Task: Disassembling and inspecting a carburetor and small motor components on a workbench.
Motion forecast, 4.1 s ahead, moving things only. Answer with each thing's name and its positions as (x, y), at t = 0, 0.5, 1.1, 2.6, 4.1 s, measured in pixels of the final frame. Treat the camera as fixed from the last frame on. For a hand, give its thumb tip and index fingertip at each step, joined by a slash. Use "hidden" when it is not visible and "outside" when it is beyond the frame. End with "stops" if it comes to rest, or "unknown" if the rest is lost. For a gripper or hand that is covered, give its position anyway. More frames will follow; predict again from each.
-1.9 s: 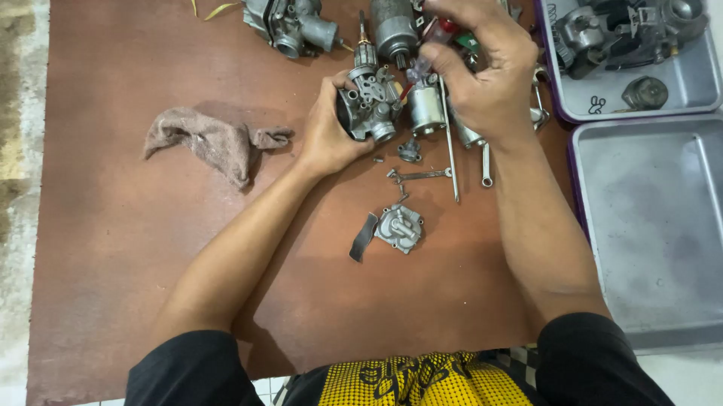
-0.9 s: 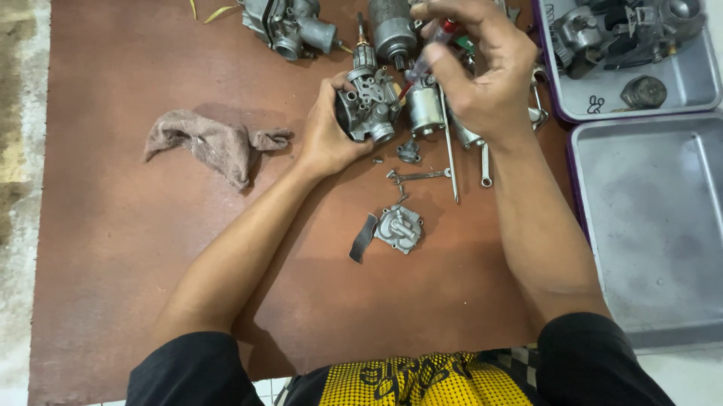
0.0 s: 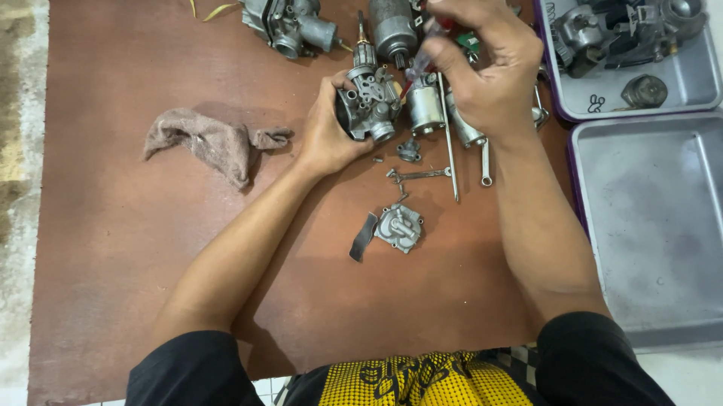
clear-handled screwdriver with red cap and shaft: (423, 61) (426, 60) (424, 64) (425, 58) (410, 98)
right hand: (425, 47)/(431, 8) (440, 45)/(445, 3) (413, 56)/(429, 25) (437, 48)/(437, 6) (405, 107)/(402, 99)

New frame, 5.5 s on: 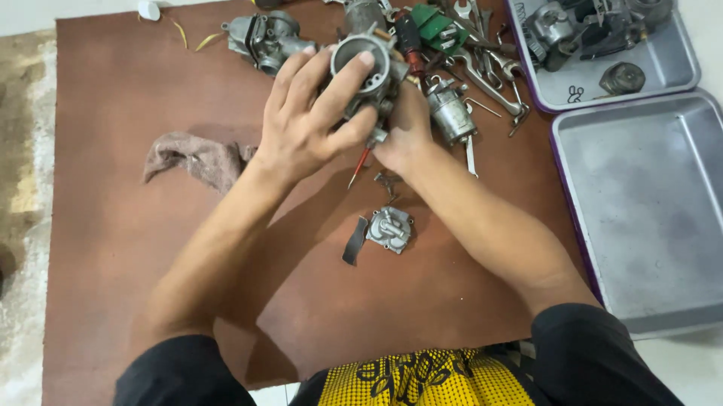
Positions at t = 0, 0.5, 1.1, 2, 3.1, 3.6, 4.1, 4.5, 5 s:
grey carburetor with yellow floats: (364, 81) (373, 93) (362, 83) (399, 94) (309, 73) (320, 108) (328, 122) stops
clear-handled screwdriver with red cap and shaft: (365, 156) (358, 165) (374, 151) hidden (393, 124) (395, 122) (398, 119) (402, 117) (405, 117)
left hand: (363, 87)/(363, 104) (372, 109)/(382, 119) (359, 86)/(379, 103) (390, 109)/(420, 120) (320, 95)/(300, 61) (329, 136)/(301, 92) (334, 154)/(311, 108) (334, 159)/(305, 104) (329, 167)/(305, 103)
right hand: (386, 68)/(366, 64) (383, 67)/(364, 65) (390, 65)/(376, 61) (413, 61)/(383, 61) (437, 47)/(376, 65) (439, 46)/(378, 67) (441, 44)/(379, 65) (446, 43)/(384, 64) (443, 44)/(388, 65)

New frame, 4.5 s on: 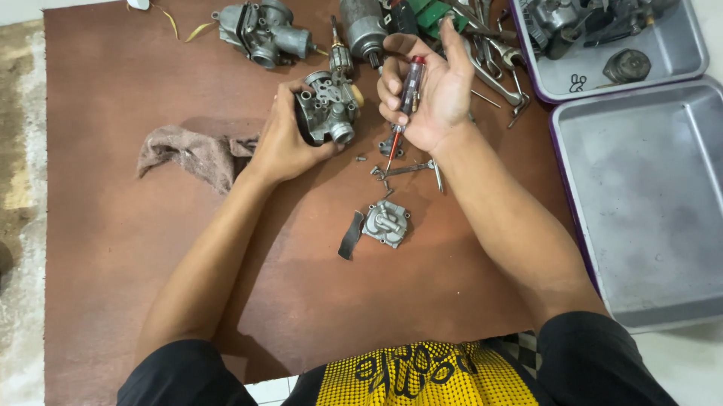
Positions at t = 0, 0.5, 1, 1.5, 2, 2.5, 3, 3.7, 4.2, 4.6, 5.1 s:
grey carburetor with yellow floats: (328, 108) (327, 111) (325, 114) (331, 106) (344, 107) (337, 99) stops
clear-handled screwdriver with red cap and shaft: (408, 103) (411, 103) (411, 102) (412, 103) (410, 105) (413, 101) (418, 80) (417, 77) (419, 111) (426, 114) (429, 120)
small brass carburetor jet: hidden hidden hidden hidden hidden hidden hidden hidden (406, 79) (396, 70) (391, 65)
left hand: (336, 147)/(304, 90) (331, 156)/(305, 89) (326, 162)/(302, 105) (328, 148)/(306, 78) (338, 152)/(318, 73) (353, 128)/(312, 51) (431, 127)/(425, 88) (410, 95)/(409, 83) (399, 88)/(395, 81) (396, 83)/(393, 73) (383, 77)/(389, 73)
right hand: (456, 20)/(388, 44) (453, 21)/(392, 45) (453, 23)/(395, 44) (451, 23)/(393, 45) (449, 27)/(395, 47) (453, 22)/(396, 43) (455, 24)/(396, 41) (452, 25)/(402, 30) (403, 59)/(394, 54) (399, 85)/(405, 73) (395, 75)/(395, 50)

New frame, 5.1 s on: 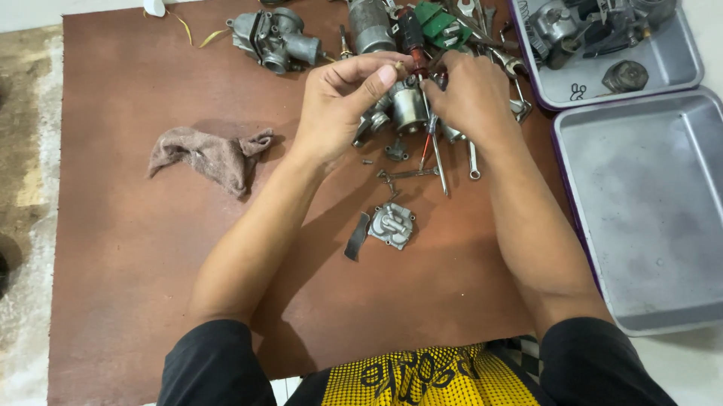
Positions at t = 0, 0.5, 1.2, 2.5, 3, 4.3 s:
left hand: (391, 79)/(396, 76) (377, 65)/(397, 71) (384, 66)/(407, 78) (382, 73)/(401, 81) (383, 75)/(399, 82) (384, 63)/(405, 81)

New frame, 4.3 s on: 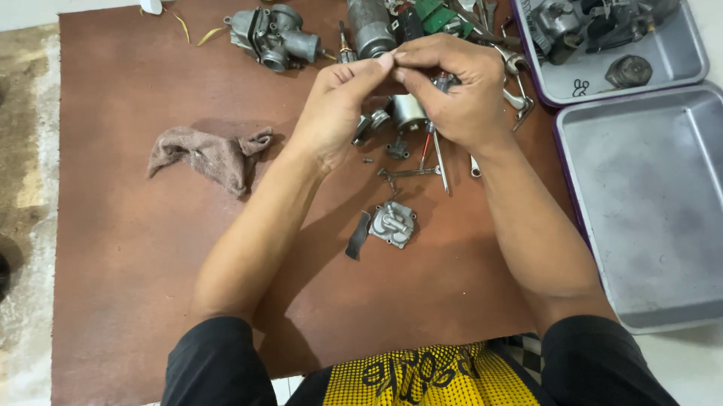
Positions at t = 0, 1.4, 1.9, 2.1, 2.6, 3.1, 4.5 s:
grey carburetor with yellow floats: (367, 116) (368, 102) (370, 106) (371, 105) (372, 104) (371, 103) (369, 113)
left hand: (383, 62)/(405, 80) (374, 93)/(362, 66) (383, 101)/(363, 68) (382, 102)/(363, 68) (382, 101)/(364, 68) (375, 103)/(365, 68) (343, 133)/(358, 87)
right hand: (399, 75)/(400, 63) (594, 63)/(600, 48) (585, 97)/(587, 85) (590, 85)/(595, 75) (583, 96)/(580, 87) (595, 74)/(595, 62) (388, 149)/(377, 66)

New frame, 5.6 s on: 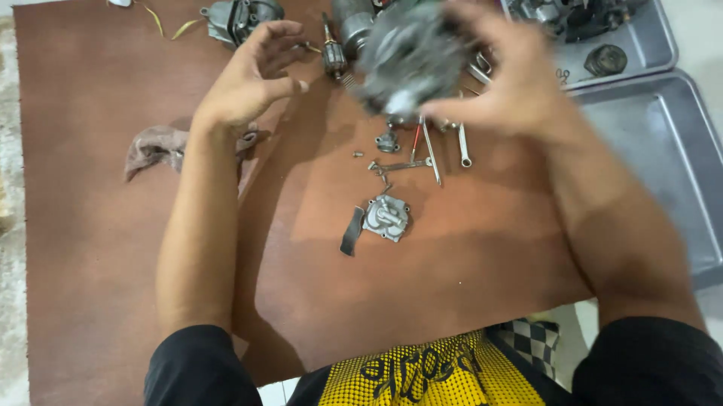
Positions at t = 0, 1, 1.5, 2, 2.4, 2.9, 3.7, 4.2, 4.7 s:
grey carburetor with yellow floats: (413, 59) (583, 48) (521, 44) (401, 70) (386, 69) (385, 69) (357, 74) stops
left hand: (296, 92)/(298, 30) (304, 92)/(308, 40) (336, 82)/(323, 12) (353, 67)/(367, 15) (308, 39)/(373, 24) (303, 41)/(379, 34) (287, 32)/(374, 39) (287, 37)/(366, 43) (292, 40)/(367, 49)
right hand: (428, 113)/(440, 7) (614, 56)/(615, 16) (564, 43)/(553, 62) (442, 44)/(409, 62) (430, 33)/(388, 80) (428, 34)/(383, 69) (416, 27)/(380, 78) (404, 45)/(382, 77) (417, 52)/(376, 88)

